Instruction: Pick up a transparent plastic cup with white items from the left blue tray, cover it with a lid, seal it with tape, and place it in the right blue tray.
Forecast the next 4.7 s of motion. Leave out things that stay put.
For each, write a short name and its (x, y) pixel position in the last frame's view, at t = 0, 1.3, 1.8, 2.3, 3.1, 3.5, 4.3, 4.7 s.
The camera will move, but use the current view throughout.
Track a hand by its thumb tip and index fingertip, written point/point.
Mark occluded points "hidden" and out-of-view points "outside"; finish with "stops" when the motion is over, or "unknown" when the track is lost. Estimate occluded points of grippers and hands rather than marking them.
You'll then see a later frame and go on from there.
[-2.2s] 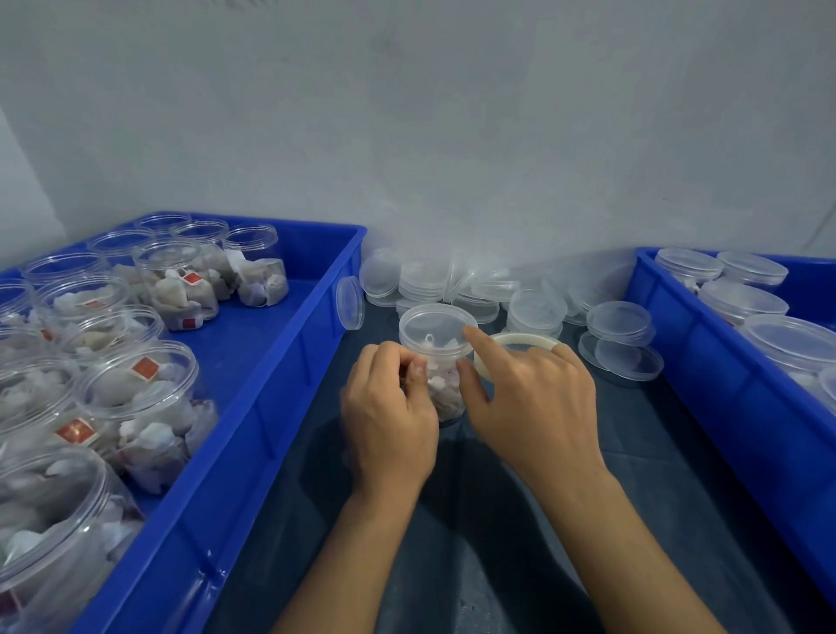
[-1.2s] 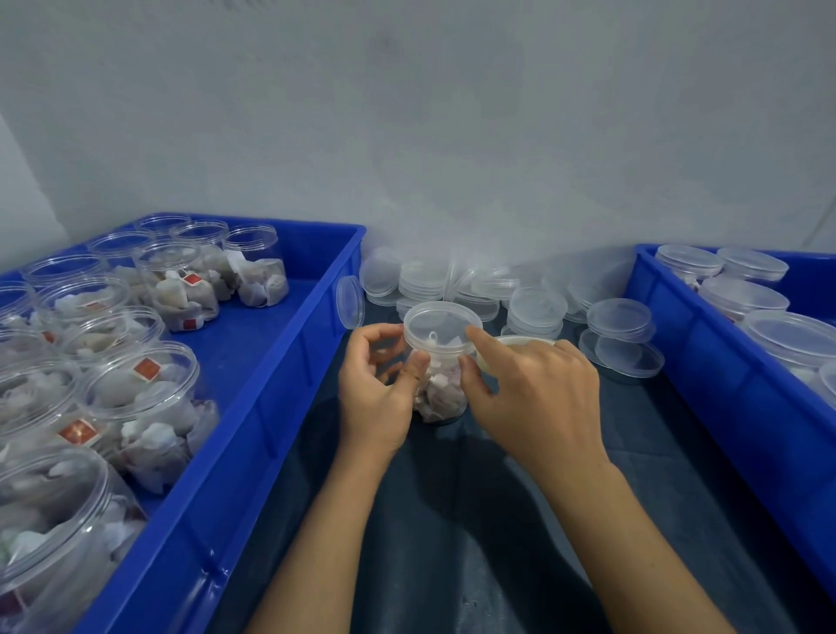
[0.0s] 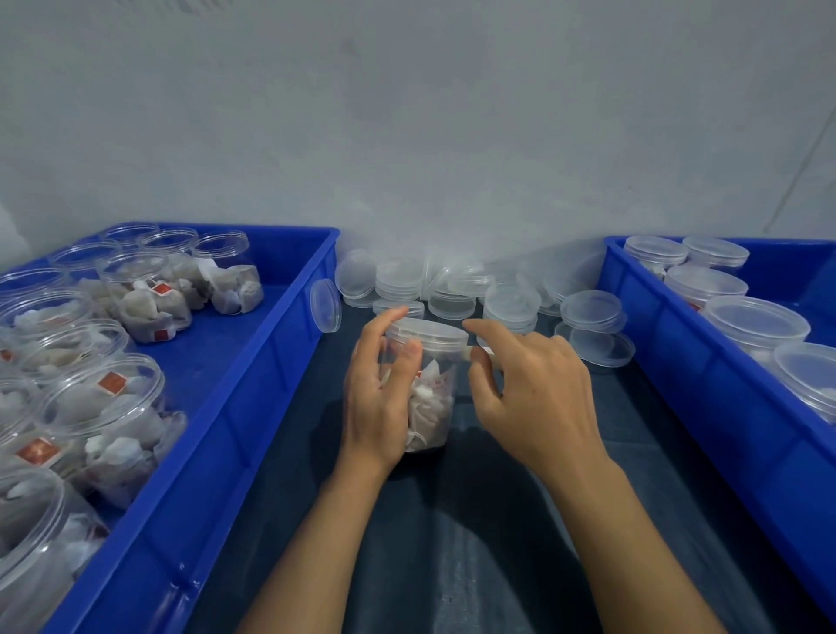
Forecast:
clear lidded plastic cup of white sachets: (423, 387) (434, 396) (438, 385) (443, 376) (443, 376) (445, 379) (425, 388) (426, 390)
roll of clear tape: (494, 361) (509, 371) (502, 368) (507, 360) (518, 360) (527, 368) (490, 370) (500, 361)
left hand: (413, 342)/(410, 309) (401, 337)/(420, 307) (447, 377)/(433, 326) (474, 397)/(410, 314) (475, 394)/(411, 320) (478, 397)/(424, 325) (429, 345)/(398, 337) (428, 343)/(402, 336)
right hand: (483, 354)/(472, 325) (479, 352)/(470, 333) (476, 351)/(467, 334) (496, 354)/(478, 319) (501, 350)/(488, 332) (500, 349)/(485, 327) (478, 368)/(459, 330) (484, 358)/(471, 332)

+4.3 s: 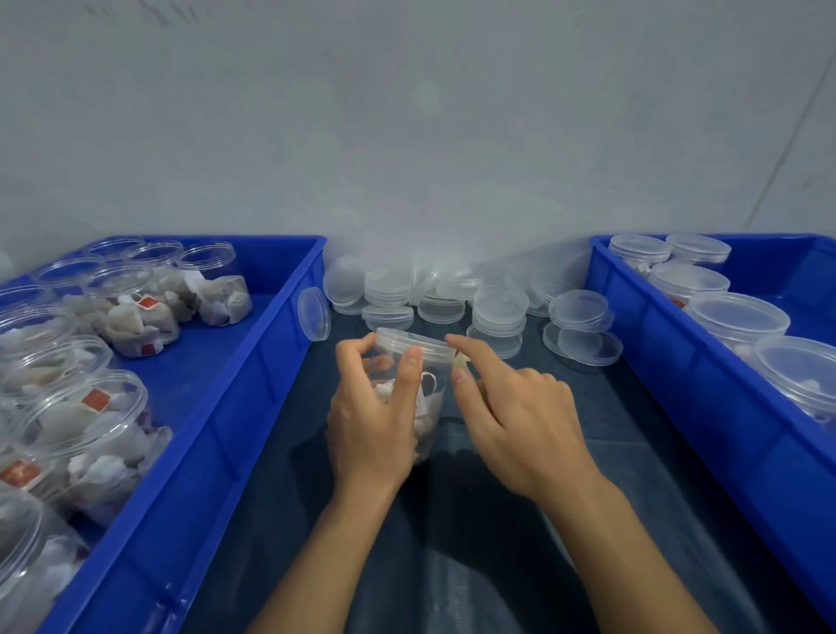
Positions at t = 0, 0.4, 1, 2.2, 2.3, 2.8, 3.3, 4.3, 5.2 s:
clear lidded plastic cup of white sachets: (411, 395) (413, 396) (424, 403) (420, 399) (424, 399) (428, 404) (421, 392) (429, 408) (430, 409)
roll of clear tape: (475, 374) (486, 364) (493, 375) (494, 373) (495, 372) (503, 382) (492, 383) hidden (518, 361)
left hand: (413, 351)/(384, 344) (412, 349)/(388, 342) (412, 351)/(408, 354) (433, 355)/(384, 319) (433, 357)/(390, 322) (432, 359)/(398, 326) (444, 356)/(400, 326) (417, 346)/(413, 345) (450, 363)/(412, 353)
right hand: (463, 372)/(445, 335) (469, 362)/(458, 336) (470, 364)/(454, 342) (477, 362)/(468, 341) (478, 361)/(469, 342) (476, 365)/(471, 347) (462, 367)/(463, 349) (483, 362)/(463, 335) (476, 373)/(458, 358)

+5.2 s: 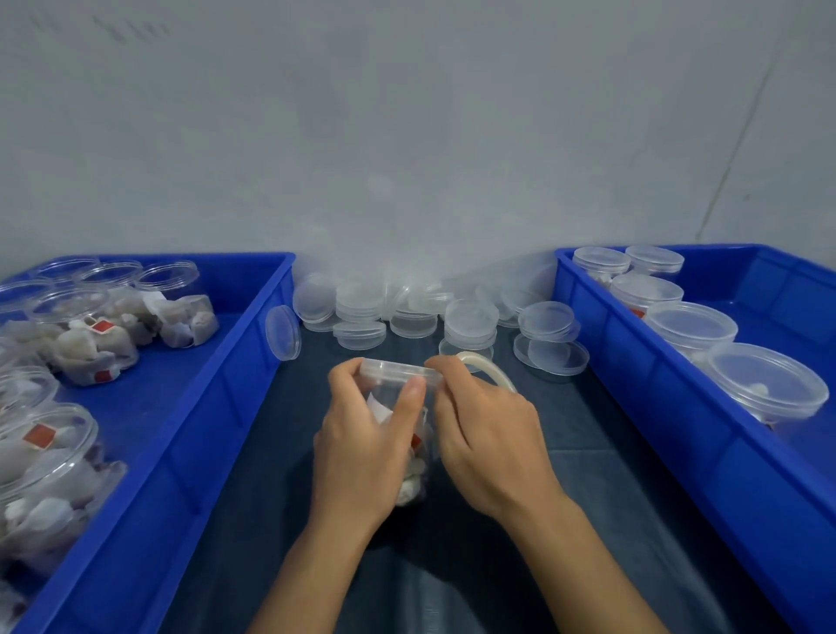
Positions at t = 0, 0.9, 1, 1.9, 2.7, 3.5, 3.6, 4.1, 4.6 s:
clear lidded plastic cup of white sachets: (400, 429) (398, 436) (401, 437) (387, 409) (395, 425) stops
roll of clear tape: (486, 376) (473, 394) (472, 393) (451, 396) (464, 385) (462, 389) (458, 395) (460, 392) (468, 386)
left hand: (418, 382)/(381, 372) (396, 382)/(378, 368) (397, 384)/(381, 370) (414, 379)/(364, 358) (392, 371)/(379, 373) (389, 378)/(379, 359) (386, 377)/(359, 344) (389, 372)/(362, 350) (389, 374)/(365, 348)
right hand: (445, 391)/(427, 375) (447, 385)/(436, 359) (448, 385)/(435, 364) (450, 394)/(425, 364) (449, 381)/(440, 356) (442, 384)/(430, 363) (437, 384)/(427, 362) (440, 397)/(423, 352) (452, 386)/(448, 359)

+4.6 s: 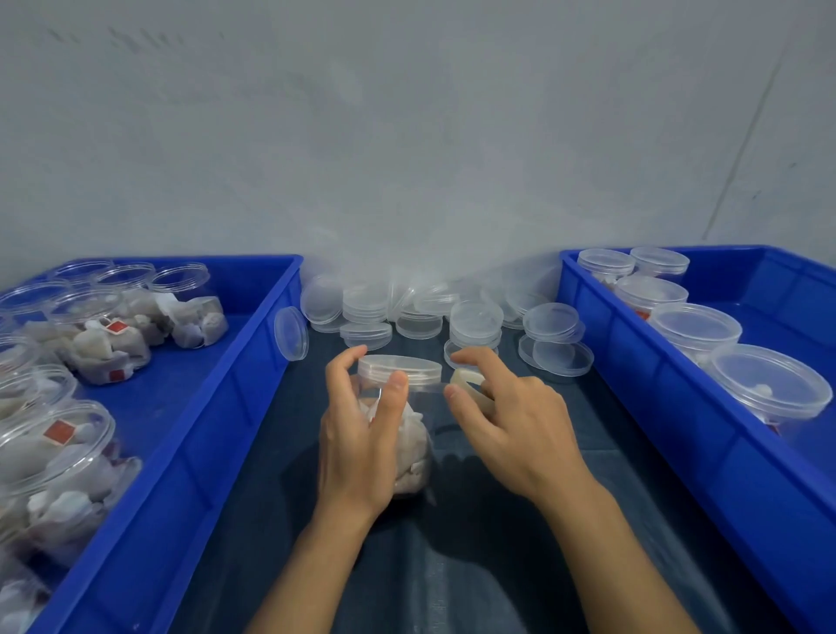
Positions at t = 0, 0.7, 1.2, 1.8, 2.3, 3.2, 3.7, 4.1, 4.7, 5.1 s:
roll of clear tape: (473, 386) (475, 404) (459, 391) (491, 403) (480, 408) (464, 386) (472, 399) stops
left hand: (396, 374)/(372, 348) (398, 385)/(367, 363) (400, 374)/(366, 357) (403, 377)/(375, 359) (411, 387)/(385, 363) (382, 370)/(378, 360) (386, 371)/(396, 379) (405, 377)/(382, 370) (418, 379)/(382, 358) (404, 376)/(390, 369)
right hand: (457, 385)/(453, 359) (446, 392)/(438, 361) (444, 390)/(431, 360) (457, 386)/(450, 357) (449, 389)/(436, 364) (447, 384)/(438, 360) (444, 383)/(442, 369) (440, 381)/(444, 371) (457, 390)/(444, 369) (447, 388)/(440, 371)

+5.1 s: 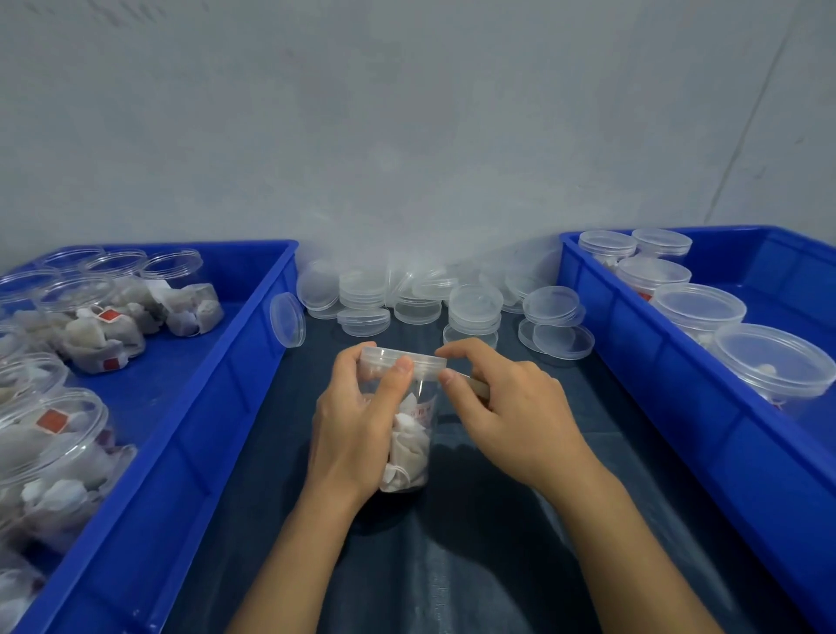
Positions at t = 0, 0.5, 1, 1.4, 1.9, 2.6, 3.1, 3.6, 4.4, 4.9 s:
clear lidded plastic cup of white sachets: (402, 420) (395, 412) (391, 402) (384, 405) (387, 418) (409, 429) (411, 417) (421, 423) stops
roll of clear tape: (475, 387) (452, 411) (455, 411) (452, 395) (472, 398) (478, 375) (477, 411) (472, 429) stops
left hand: (403, 359)/(388, 353) (430, 378)/(383, 351) (451, 388)/(378, 341) (438, 385)/(366, 340) (425, 382)/(382, 360) (394, 354)/(431, 387) (388, 351)/(401, 370) (405, 355)/(405, 348) (395, 364)/(402, 351) (402, 373)/(406, 355)
right hand: (447, 371)/(439, 355) (442, 378)/(464, 417) (440, 389)/(458, 426) (443, 383)/(470, 422) (441, 381)/(486, 415) (474, 374)/(511, 408) (459, 383)/(453, 391) (426, 375)/(428, 332) (442, 366)/(436, 329) (440, 368)/(436, 326)

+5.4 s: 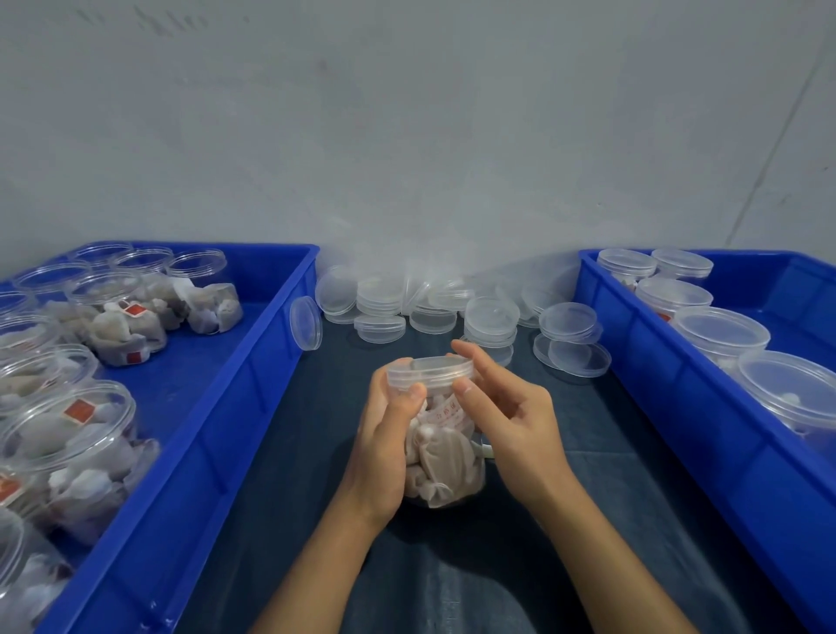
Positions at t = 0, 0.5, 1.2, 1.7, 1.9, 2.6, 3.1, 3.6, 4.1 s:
clear lidded plastic cup of white sachets: (438, 433) (438, 432) (439, 432) (441, 435) (449, 436) (510, 310) (749, 195) (757, 291) (736, 318)
left hand: (419, 384)/(425, 370) (417, 383)/(426, 371) (417, 383)/(426, 369) (423, 391)/(426, 370) (434, 390)/(432, 366) (490, 337)/(476, 327) (728, 211)/(687, 194) (739, 289)/(712, 295) (705, 278)/(690, 283)
right hand: (461, 381)/(457, 339) (465, 375)/(454, 343) (464, 376)/(453, 351) (443, 388)/(452, 366) (452, 390)/(462, 371) (484, 271)/(525, 235) (732, 143)/(791, 117) (743, 258)/(775, 230) (746, 280)/(751, 284)

